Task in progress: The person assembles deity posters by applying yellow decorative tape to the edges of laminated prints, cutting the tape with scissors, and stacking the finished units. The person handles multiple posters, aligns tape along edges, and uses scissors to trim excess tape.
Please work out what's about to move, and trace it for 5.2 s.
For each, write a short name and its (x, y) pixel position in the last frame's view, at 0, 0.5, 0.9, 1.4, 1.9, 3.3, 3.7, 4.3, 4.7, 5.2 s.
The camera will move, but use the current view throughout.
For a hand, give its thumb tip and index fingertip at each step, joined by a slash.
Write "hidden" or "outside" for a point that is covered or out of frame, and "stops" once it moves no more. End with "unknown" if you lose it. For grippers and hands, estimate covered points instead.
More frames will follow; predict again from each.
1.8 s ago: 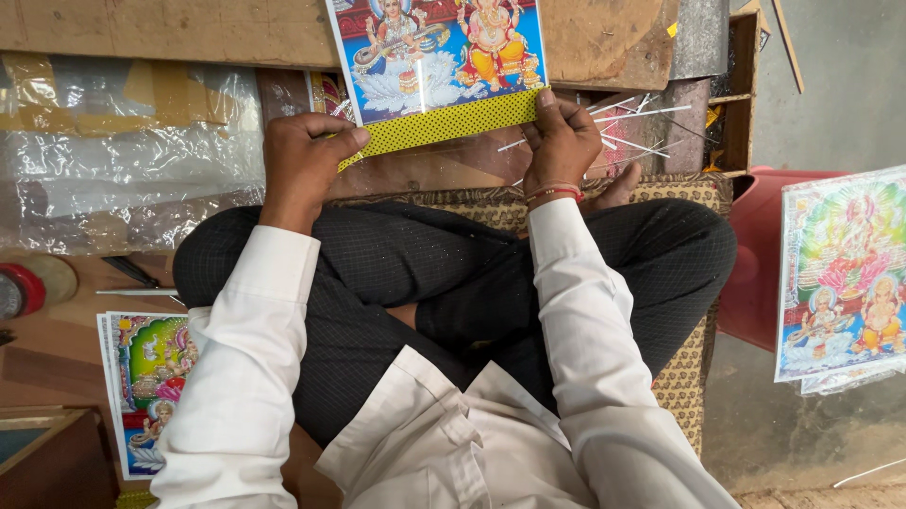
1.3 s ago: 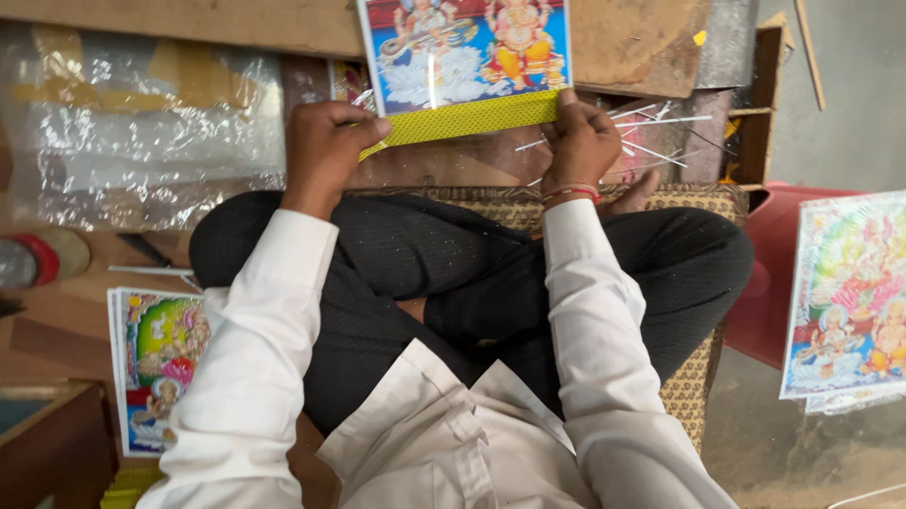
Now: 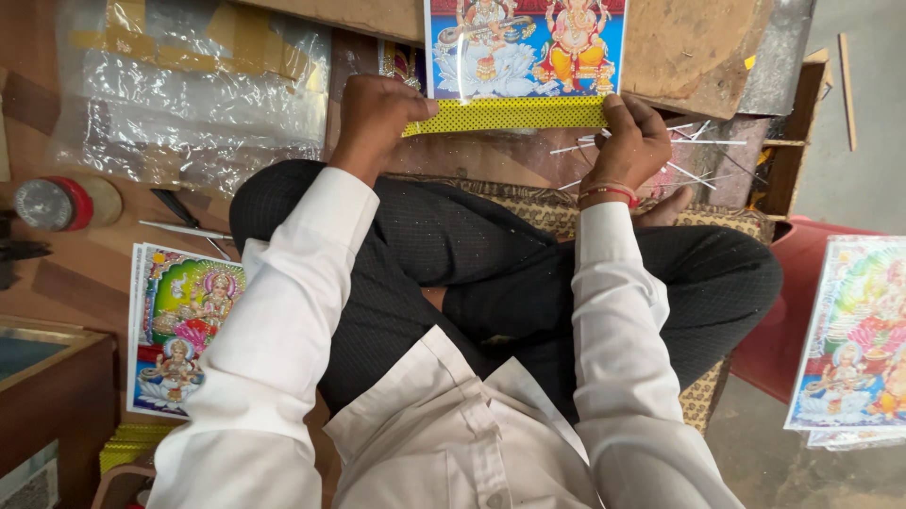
yellow dotted tape roll: (409, 123) (397, 127) (397, 126) (398, 128) (397, 129) (413, 140) (406, 143) (406, 141) (403, 143) (323, 13)
orange-handled scissors: hidden hidden hidden hidden hidden (709, 414) (452, 273) (439, 229) (442, 223) (619, 354)
left hand: (432, 104)/(426, 101) (437, 99)/(432, 95) (435, 97)/(435, 93) (438, 98)/(432, 94) (438, 99)/(432, 92) (443, 100)/(448, 96) (442, 101)/(438, 108) (443, 103)/(438, 110) (440, 104)/(430, 113) outside
right hand: (615, 96)/(624, 96) (624, 87)/(636, 75) (458, 143)/(460, 90) (592, 99)/(601, 88) (599, 104)/(602, 69) (721, 398)/(693, 380) (482, 267)/(462, 261) (454, 221)/(448, 214) (448, 226)/(447, 208) (585, 352)/(632, 295)

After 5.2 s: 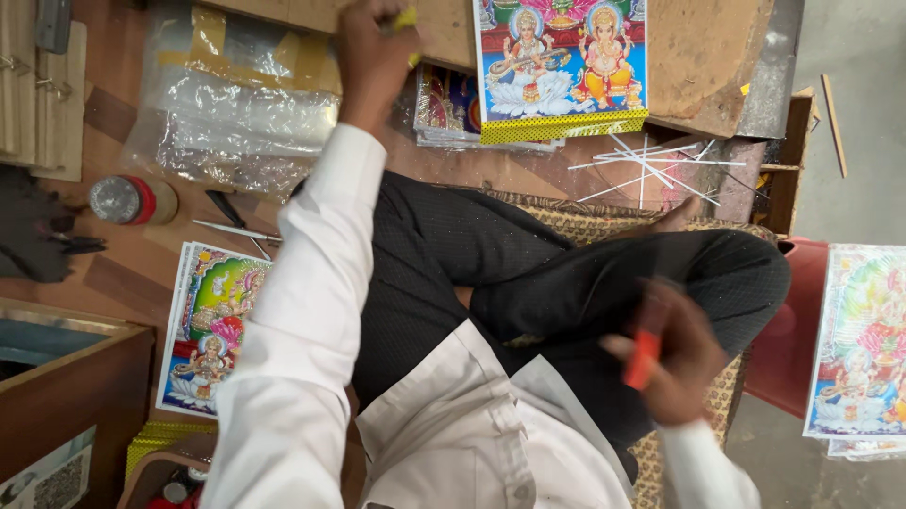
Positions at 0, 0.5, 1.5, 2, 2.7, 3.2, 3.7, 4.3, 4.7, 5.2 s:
laminated deity poster with yellow taped edge: (561, 49) (561, 49) (617, 36) (657, 1) (652, 36) (646, 100) (634, 162) (649, 172) (594, 136) outside
yellow dotted tape roll: (402, 31) (379, 12) outside stops
orange-handled scissors: (651, 332) (676, 420) (805, 477) stops
left hand: (417, 30)/(402, 16) outside (570, 63)/(579, 53) (608, 75)/(615, 45) (589, 110)/(607, 84) (576, 154)/(600, 123) (544, 189)/(582, 196) (519, 181)/(547, 186) (543, 191)/(556, 135) (566, 160)/(551, 102)
right hand: (611, 348)/(653, 294) (639, 441)/(675, 436) (628, 130)/(622, 106) (653, 237)/(768, 124) (622, 228)/(710, 99) (874, 433)/(857, 223) outside (874, 177)/outside (869, 129)/(852, 78) (633, 226)/(618, 182)

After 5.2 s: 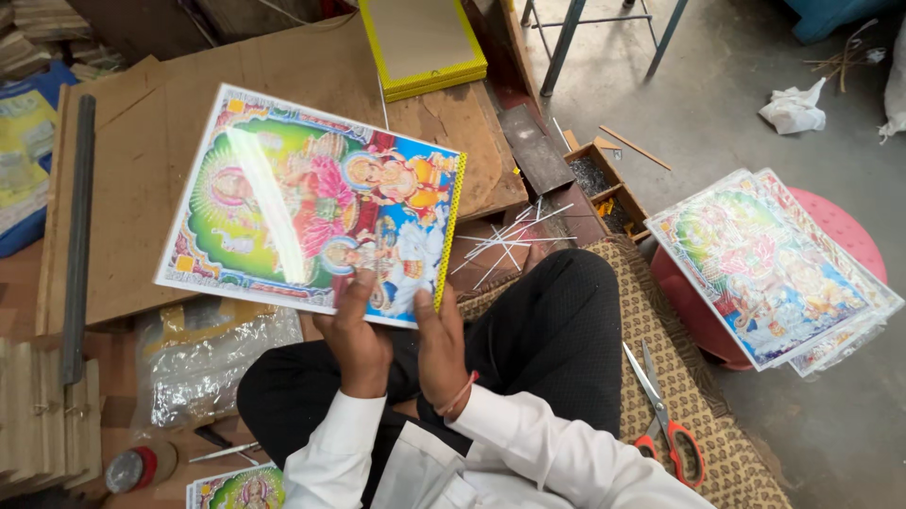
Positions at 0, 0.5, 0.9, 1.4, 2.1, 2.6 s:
laminated deity poster with yellow taped edge: (319, 205) (378, 260) (371, 219) (376, 210) (382, 197) (381, 194)
left hand: (367, 279)/(346, 254) (216, 283)/(270, 255) (315, 275)/(310, 261) (362, 266)/(372, 269) (353, 271)/(350, 264) (291, 259)/(259, 265)
right hand: (427, 292)/(417, 272) (511, 235)/(489, 238) (466, 216)/(442, 231) (444, 230)/(436, 242) (448, 216)/(451, 226) (458, 230)/(461, 231)

